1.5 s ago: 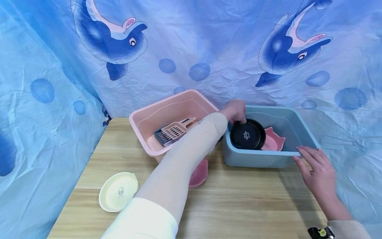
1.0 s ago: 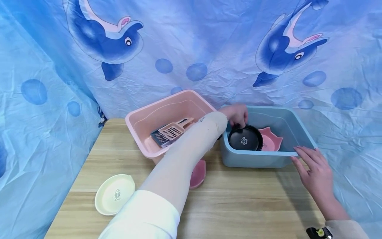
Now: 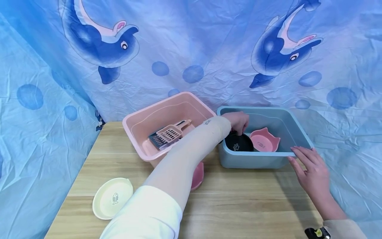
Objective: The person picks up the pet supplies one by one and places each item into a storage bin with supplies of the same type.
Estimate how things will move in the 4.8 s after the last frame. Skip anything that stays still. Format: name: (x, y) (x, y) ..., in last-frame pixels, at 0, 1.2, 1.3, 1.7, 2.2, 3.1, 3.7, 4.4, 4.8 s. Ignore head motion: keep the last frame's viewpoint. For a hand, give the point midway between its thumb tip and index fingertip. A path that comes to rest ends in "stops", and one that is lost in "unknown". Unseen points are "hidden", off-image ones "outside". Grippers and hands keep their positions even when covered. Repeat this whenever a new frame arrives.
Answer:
cream cat-ear pet bowl: (113, 198) (113, 198) (113, 198) (113, 198) (113, 198) (113, 198) (113, 198) (106, 200) (105, 201)
left hand: (238, 134) (243, 121) (242, 116) (218, 105) (156, 114) (104, 166) (105, 182) (106, 186) (104, 186)

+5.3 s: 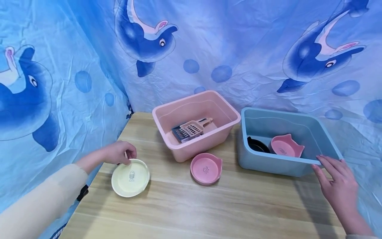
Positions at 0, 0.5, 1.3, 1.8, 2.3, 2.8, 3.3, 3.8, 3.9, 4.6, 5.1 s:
cream cat-ear pet bowl: (131, 177) (121, 167) (183, 120) (235, 112) (270, 122) (290, 130) (294, 137) (294, 142) stops
left hand: (126, 163) (120, 149) (180, 100) (232, 93) (267, 105) (284, 114) (291, 121) (289, 126) stops

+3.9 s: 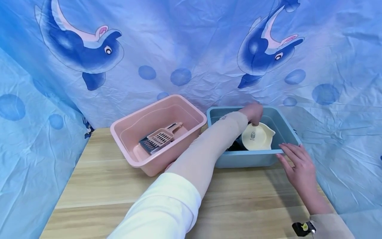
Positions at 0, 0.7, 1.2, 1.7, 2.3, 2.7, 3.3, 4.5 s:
left hand: (253, 121) (252, 121) (253, 120) (247, 110) (215, 117) (190, 133) (166, 173) (159, 179)

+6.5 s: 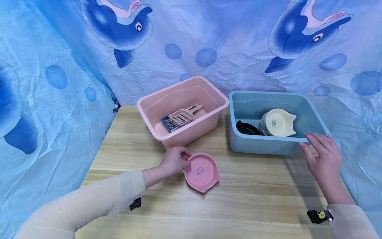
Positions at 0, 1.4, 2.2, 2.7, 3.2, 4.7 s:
pink cat-ear pet bowl: (201, 172) (228, 126) (255, 109) (253, 120) (252, 125) (249, 129)
left hand: (187, 162) (228, 105) (254, 92) (252, 106) (250, 112) (241, 97)

